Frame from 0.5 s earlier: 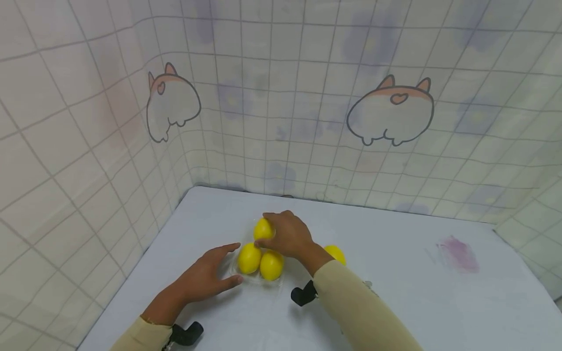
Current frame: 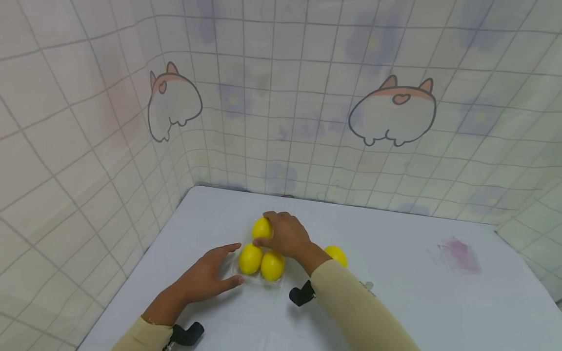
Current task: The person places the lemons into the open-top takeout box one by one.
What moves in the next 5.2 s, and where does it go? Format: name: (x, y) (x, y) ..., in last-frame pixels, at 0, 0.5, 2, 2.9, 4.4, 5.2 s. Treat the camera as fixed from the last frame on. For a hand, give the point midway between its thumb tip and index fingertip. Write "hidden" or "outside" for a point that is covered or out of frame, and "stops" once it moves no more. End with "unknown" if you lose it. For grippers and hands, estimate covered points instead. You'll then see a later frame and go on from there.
right hand: (260, 226) (259, 226) (288, 227) (317, 244) (328, 254) (325, 252)

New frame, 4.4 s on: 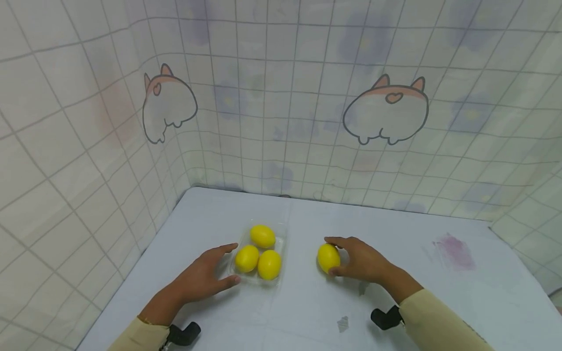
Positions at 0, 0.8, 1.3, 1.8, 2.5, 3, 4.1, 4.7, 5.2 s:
yellow lemon: (328, 258) (327, 257) (325, 250) (314, 238) (300, 231) (293, 228) (278, 232) (277, 237) (276, 242)
right hand: (324, 253) (322, 251) (319, 246) (309, 235) (296, 228) (288, 225) (276, 226) (274, 229) (275, 236)

